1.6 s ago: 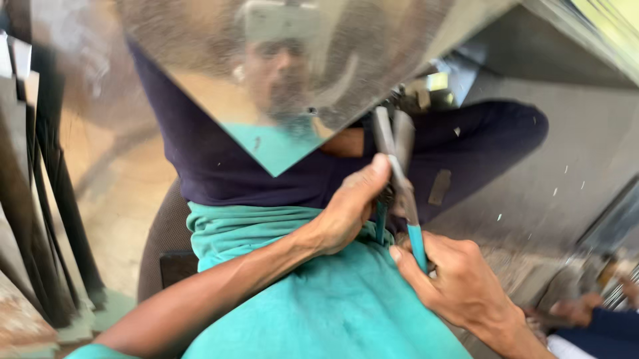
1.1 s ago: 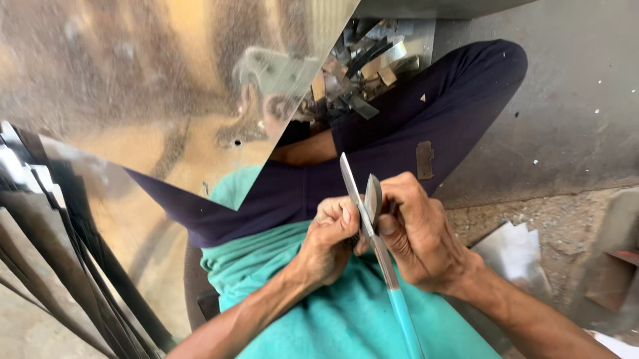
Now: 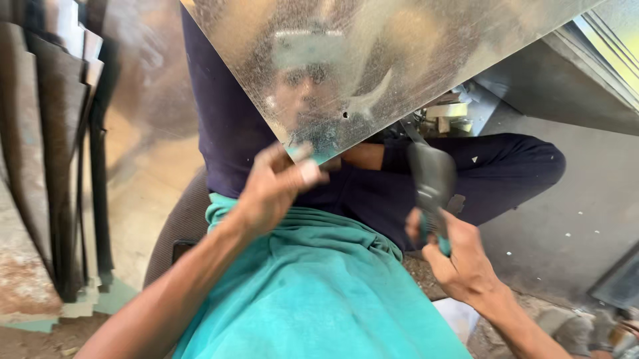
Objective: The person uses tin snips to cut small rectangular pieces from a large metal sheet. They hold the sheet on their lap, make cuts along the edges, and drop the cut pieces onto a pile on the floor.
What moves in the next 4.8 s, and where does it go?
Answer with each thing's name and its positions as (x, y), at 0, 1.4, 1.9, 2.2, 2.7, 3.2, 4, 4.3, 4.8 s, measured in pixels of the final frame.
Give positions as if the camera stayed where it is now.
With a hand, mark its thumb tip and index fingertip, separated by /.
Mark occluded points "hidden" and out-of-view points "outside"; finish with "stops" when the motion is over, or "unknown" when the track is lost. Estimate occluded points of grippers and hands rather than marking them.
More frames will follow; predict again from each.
tin snips with teal handles: (431, 199) (446, 183) (428, 174) (433, 167) (452, 162) (470, 174) (484, 210) (483, 169) (484, 157)
large shiny metal sheet: (349, 60) (460, 36) (459, 38) (444, 39) (452, 46) (438, 37) (534, 0) (489, 19) (506, 20)
left hand: (319, 172)/(327, 144) (462, 113)/(461, 105) (456, 115)/(455, 108) (448, 124)/(447, 115) (446, 135)/(444, 132) (429, 161)/(427, 152) (508, 130)/(481, 99) (488, 113)/(483, 106) (501, 129)/(496, 118)
right hand: (434, 252)/(419, 232) (415, 231)/(405, 194) (403, 222)/(398, 187) (408, 198)/(402, 183) (417, 188)/(414, 182) (456, 198)/(456, 190) (438, 225)/(435, 214) (447, 204)/(440, 169) (443, 189)/(438, 171)

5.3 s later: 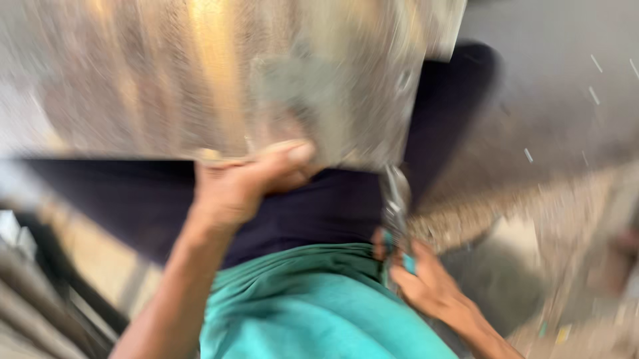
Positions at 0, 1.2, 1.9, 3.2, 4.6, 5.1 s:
tin snips with teal handles: (396, 214) (330, 190) (365, 171) (358, 191) (393, 145) (401, 169)
large shiny metal sheet: (220, 80) (212, 133) (208, 56) (220, 78) (224, 57) (209, 73)
left hand: (295, 154)/(289, 142) (238, 234)/(229, 204) (324, 119)/(328, 107) (244, 124)/(251, 116) (360, 77)/(367, 73) (394, 120)/(371, 87)
right hand: (398, 271)/(381, 237) (380, 237)/(376, 230) (347, 237)/(332, 209) (375, 255)/(355, 231) (382, 191)/(393, 179) (386, 232)/(383, 224)

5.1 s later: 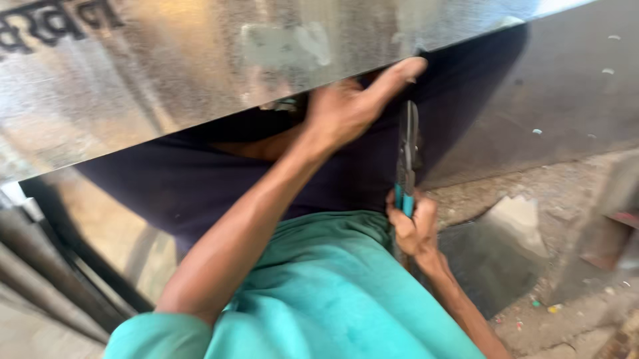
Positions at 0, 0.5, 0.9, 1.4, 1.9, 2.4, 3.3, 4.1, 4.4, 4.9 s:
tin snips with teal handles: (407, 165) (401, 181) (308, 210) (256, 220) (276, 211) (307, 166) (328, 152) (323, 320) stops
large shiny metal sheet: (220, 60) (211, 83) (138, 125) (128, 151) (143, 142) (156, 140) (90, 119) (152, 82) (154, 107) (116, 110)
small notched metal template: (396, 188) (396, 188) (396, 188) (396, 188) (396, 188) (396, 188) (396, 188) (396, 188) (396, 188) (386, 145)
left hand: (412, 116)/(387, 81) outside (171, 161)/(176, 143) (174, 197)/(203, 172) (174, 190)/(200, 170) (191, 174)/(214, 155) (237, 105)/(256, 103) (38, 252)/(88, 215) (129, 261)/(131, 253) (246, 190)/(250, 181)
right hand: (392, 226)/(388, 218) (382, 204)/(382, 193) (368, 227)/(349, 216) (360, 233)/(337, 209) (370, 223)/(350, 199) (403, 182)/(399, 174) (391, 171)/(400, 164) (337, 93)/(333, 90) (321, 213)/(322, 220) (366, 170)/(402, 160)

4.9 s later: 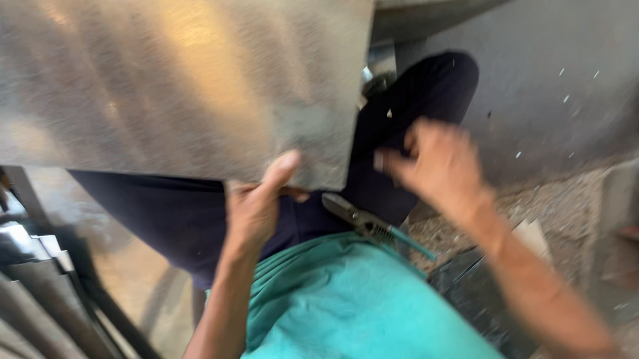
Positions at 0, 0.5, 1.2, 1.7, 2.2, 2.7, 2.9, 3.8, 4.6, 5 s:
tin snips with teal handles: (364, 221) (364, 221) (364, 221) (364, 221) (364, 221) (364, 221) (364, 221) (364, 221) (400, 211) (437, 142)
large shiny metal sheet: (185, 90) (209, 77) (216, 83) (214, 82) (213, 83) (249, 90) (248, 74) (208, 109) (283, 63) (304, 49)
small notched metal template: (407, 146) (391, 77) (373, 89) (361, 97) (362, 100) (378, 189) (377, 180) (370, 68) (411, 174) (411, 174)
left hand: (283, 164)/(284, 161) (319, 131)/(330, 139) (317, 134)/(325, 160) (317, 131)/(324, 151) (317, 120)/(325, 147) (244, 137)/(251, 141) (282, 117)/(294, 123) (307, 131)/(323, 139) (351, 100)/(355, 108) (388, 77)/(393, 82)
right hand: (383, 160)/(414, 150) (400, 95)/(403, 87) (406, 103)/(396, 97) (386, 103)/(379, 101) (390, 126)/(380, 120) (420, 261)/(410, 225) (406, 195)/(393, 183) (388, 83)/(377, 83) (413, 247)/(410, 230) (412, 227)/(387, 198)

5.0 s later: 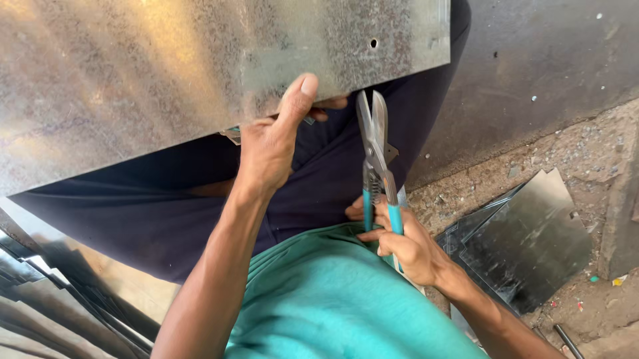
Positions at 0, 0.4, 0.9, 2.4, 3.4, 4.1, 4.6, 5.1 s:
tin snips with teal handles: (376, 165) (373, 141) (366, 185) (214, 243) (284, 164) (274, 130) (277, 103) (259, 119)
large shiny metal sheet: (200, 65) (209, 58) (222, 102) (5, 232) (18, 234) (62, 226) (41, 253) outside
left hand: (311, 81)/(328, 78) (321, 85)/(337, 79) (198, 191)/(209, 160) (124, 318)/(137, 313) (103, 308)/(80, 270) (108, 283)/(99, 248) (29, 311)/(57, 266) outside
right hand: (382, 240)/(356, 204) (377, 217)/(361, 197) (371, 242)/(365, 238) (240, 306)/(227, 288) (328, 209)/(305, 182) (313, 140)/(300, 128) (353, 110)/(318, 117) (320, 145)/(280, 141)

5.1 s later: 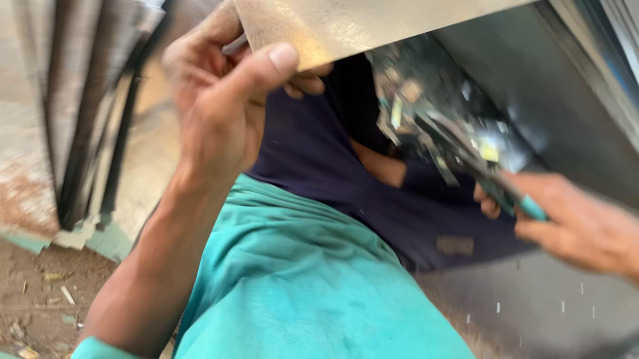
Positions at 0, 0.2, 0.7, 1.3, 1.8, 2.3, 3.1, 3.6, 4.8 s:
tin snips with teal handles: (474, 165) (443, 154) (402, 128) (402, 117) (474, 215) (473, 205) (457, 205) (414, 180) (398, 216)
large shiny metal sheet: (349, 22) outside (416, 10) (410, 30) (501, 57) (520, 78) (467, 64) (426, 77) (520, 2)
left hand: (279, 53)/(286, 21) (253, 36)/(251, 11) (288, 72)/(287, 26) (280, 28)/(287, 41) (525, 160)/(518, 164) (525, 165)/(523, 159) (469, 156)/(465, 147) (398, 123)/(387, 127) (454, 166)/(458, 161)
right hand: (518, 225)/(479, 192) (474, 218)/(445, 177) (425, 196)/(399, 162) (445, 181)/(430, 167) (433, 263)/(427, 223) (440, 244)/(441, 211) (432, 217)/(430, 214) (420, 233)/(414, 217) (390, 231)/(392, 220)

